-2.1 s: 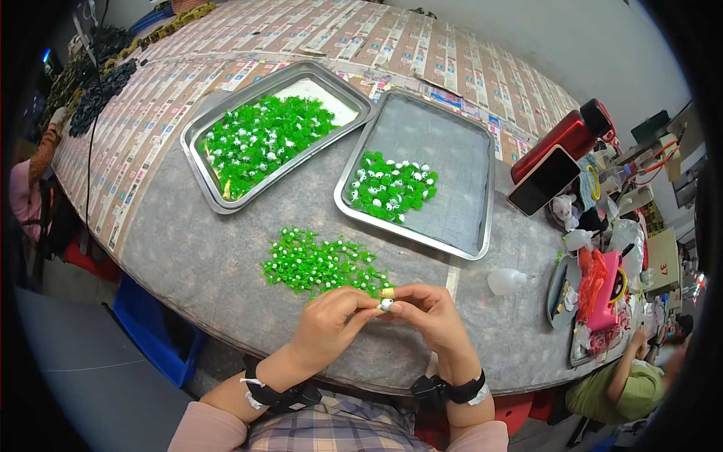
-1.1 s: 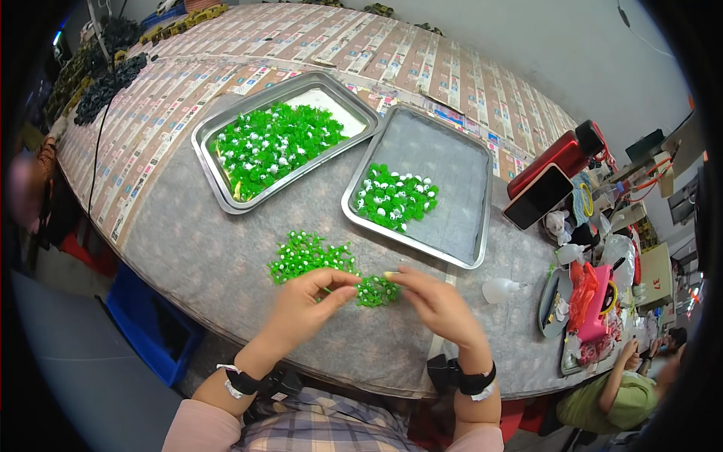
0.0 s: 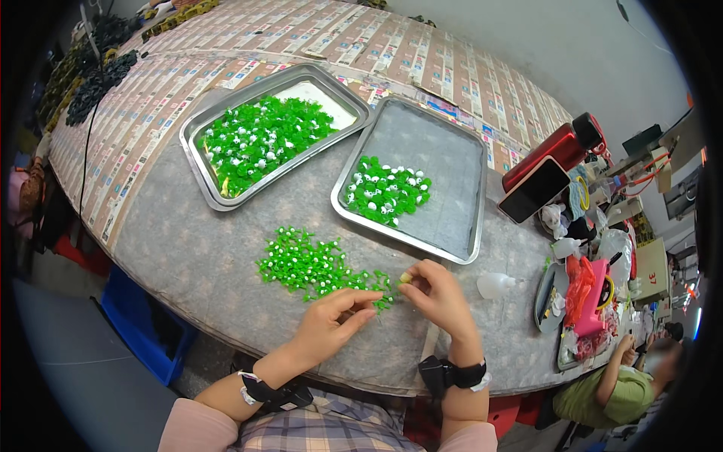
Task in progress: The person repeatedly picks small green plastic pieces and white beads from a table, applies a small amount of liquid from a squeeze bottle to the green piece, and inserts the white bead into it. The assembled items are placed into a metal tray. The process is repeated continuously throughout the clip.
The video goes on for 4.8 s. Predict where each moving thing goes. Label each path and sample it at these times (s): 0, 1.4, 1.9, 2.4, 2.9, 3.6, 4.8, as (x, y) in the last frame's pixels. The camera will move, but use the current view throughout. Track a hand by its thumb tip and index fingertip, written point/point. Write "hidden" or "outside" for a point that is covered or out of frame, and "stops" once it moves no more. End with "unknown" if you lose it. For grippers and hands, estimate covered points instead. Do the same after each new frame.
translucent squeeze bottle: (494, 286) (492, 301) (440, 311) (447, 307) (447, 310) (512, 262) hidden
left hand: (373, 315)/(379, 297) (354, 301)/(358, 296) stops
right hand: (403, 290)/(410, 283) (483, 320)/(504, 281) (424, 326)/(452, 294) (433, 321)/(459, 287) (439, 322)/(459, 291) (509, 268)/(522, 256) (394, 251)/(394, 233)

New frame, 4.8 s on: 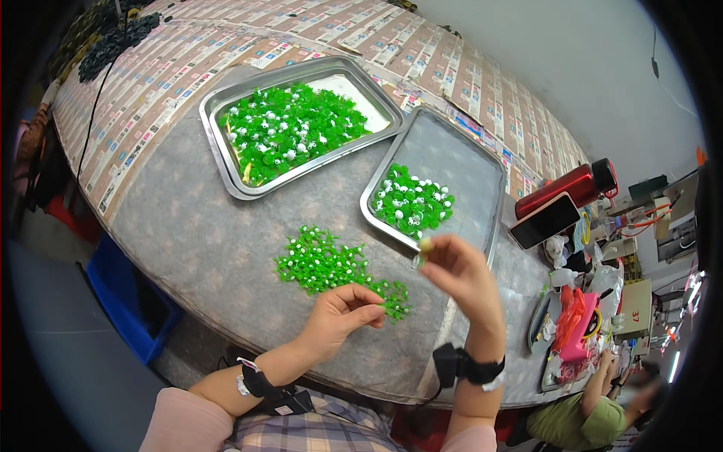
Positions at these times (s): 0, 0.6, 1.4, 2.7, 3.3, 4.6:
small green plastic piece: (384, 307) (382, 305) (386, 308) (382, 334) (369, 287) hidden
white bead with green base: (421, 259) (389, 308) (394, 310) (386, 333) (373, 289) hidden
left hand: (378, 309)/(379, 304) (373, 306)/(375, 299) (380, 313)/(382, 307) (379, 326)/(390, 332) (354, 280)/(365, 292) (384, 314)/(394, 302)
right hand: (422, 265)/(423, 247) (397, 314)/(396, 299) (399, 314)/(399, 300) (388, 344)/(396, 324) (413, 321)/(420, 308) (564, 318)/(563, 310)

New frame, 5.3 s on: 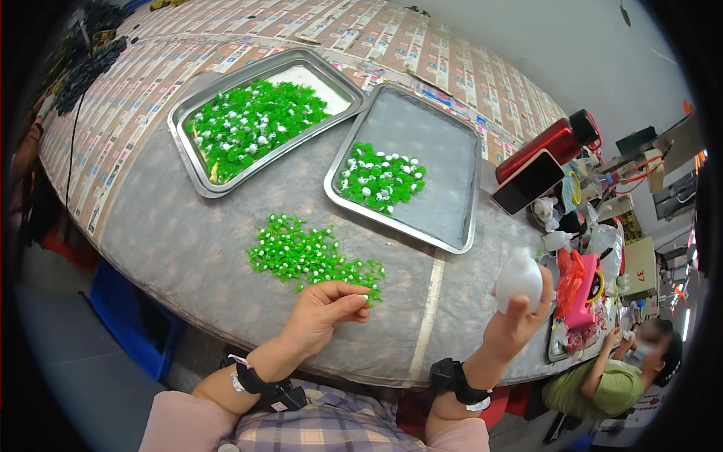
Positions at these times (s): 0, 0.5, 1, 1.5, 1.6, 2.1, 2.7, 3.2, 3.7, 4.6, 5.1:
translucent squeeze bottle: (519, 280) (457, 318) (442, 313) (448, 308) (454, 311) (450, 313) (506, 255) (492, 270) stops
white bead with green base: hidden hidden hidden hidden hidden hidden hidden hidden hidden (418, 232) (370, 297)
right hand: (519, 297)/(526, 267) (438, 340)/(470, 297) (420, 329)/(443, 294) (425, 324)/(462, 286) (432, 324)/(467, 289) (430, 328)/(461, 290) (501, 259)/(516, 249) (492, 220)/(496, 201) (408, 187)/(408, 174) (420, 242)/(422, 229) (375, 306)/(372, 286)

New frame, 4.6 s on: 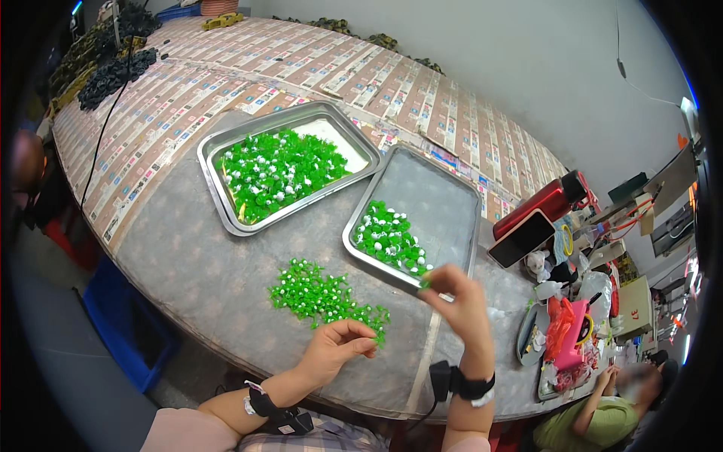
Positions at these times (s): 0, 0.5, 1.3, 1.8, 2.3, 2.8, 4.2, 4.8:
translucent squeeze bottle: (487, 317) (487, 317) (487, 317) (487, 317) (487, 317) (487, 317) (488, 319) (492, 338)
white bead with green base: (425, 284) (380, 336) (388, 333) (382, 332) (380, 336) hidden hidden hidden
small green plastic piece: hidden hidden hidden hidden hidden hidden (369, 328) (380, 342)
left hand: (368, 342)/(372, 336) (365, 335)/(369, 329) (361, 328)/(364, 323) (368, 334)/(369, 329) (369, 341)/(366, 335) (289, 195)/(284, 180) (365, 325)/(374, 324) (372, 341)/(380, 335)
right hand: (426, 292)/(429, 281) (384, 344)/(382, 328) (391, 339)/(395, 324) (387, 337)/(387, 327) (384, 339)/(378, 328) (401, 330)/(404, 325) (493, 321)/(506, 309) (494, 356)/(507, 328)

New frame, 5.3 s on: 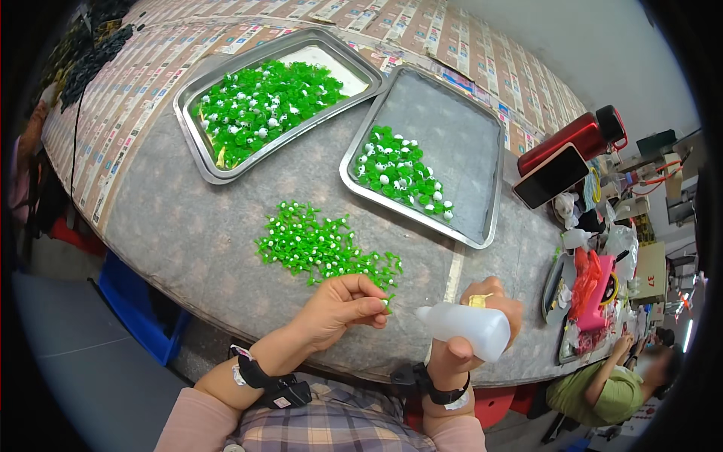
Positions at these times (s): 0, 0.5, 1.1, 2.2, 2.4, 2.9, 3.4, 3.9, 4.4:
translucent squeeze bottle: (468, 327) (460, 323) (473, 323) (511, 272) stops
small green plastic piece: (385, 304) (386, 303) (388, 302) (386, 296) (390, 305) (401, 323) (380, 296) (382, 286) (384, 289)
white bead with green base: hidden hidden hidden hidden hidden (460, 213) (391, 291) stops
left hand: (379, 301)/(380, 298) (378, 301)/(381, 299) (379, 301)/(381, 296) (376, 298)/(379, 290) (381, 307)/(382, 299) (391, 324)/(396, 316) (372, 298)/(373, 292) (369, 290)/(372, 283) (372, 292)/(373, 285)
right hand: (430, 355)/(478, 302) (426, 345)/(473, 300) (455, 343)/(486, 299) (507, 274)/(520, 258) (533, 268)/(557, 256) (459, 222)/(469, 204) (397, 297)/(396, 278) (403, 295)/(407, 277) (401, 294)/(402, 280)

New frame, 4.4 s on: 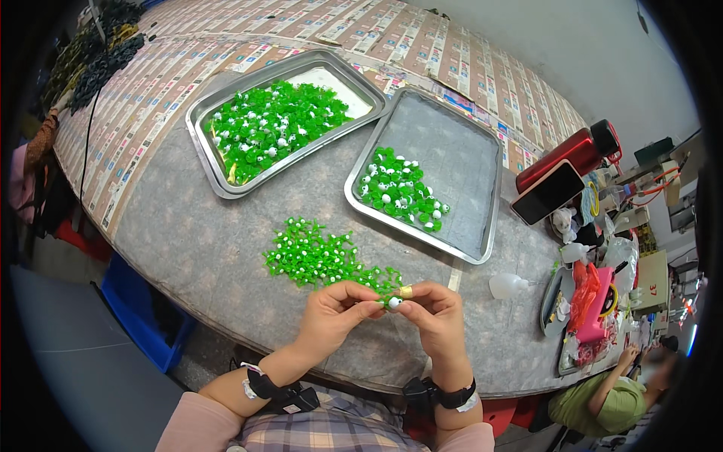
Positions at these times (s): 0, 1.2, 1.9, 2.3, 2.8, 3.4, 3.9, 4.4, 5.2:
translucent squeeze bottle: (506, 286) (506, 286) (506, 286) (506, 285) (522, 306) (459, 326) (464, 324) (477, 327) (515, 303)
small green plastic piece: (385, 302) (316, 181) hidden hidden hidden hidden hidden hidden hidden
white bead with green base: (394, 303) (323, 178) hidden hidden hidden hidden hidden hidden hidden
left hand: (373, 304)/(374, 298) (309, 191)/(305, 181) (383, 317)/(389, 308) (381, 316)/(389, 308) (376, 310)/(385, 303) (376, 310)/(378, 308) stops
right hand: (401, 306)/(402, 293) (425, 281)/(426, 274) (409, 320)/(418, 312) (508, 289)/(532, 272) (519, 331)/(535, 289) (424, 347)/(471, 305) (441, 341)/(475, 303) (472, 346)/(494, 307) (511, 308)/(531, 286)

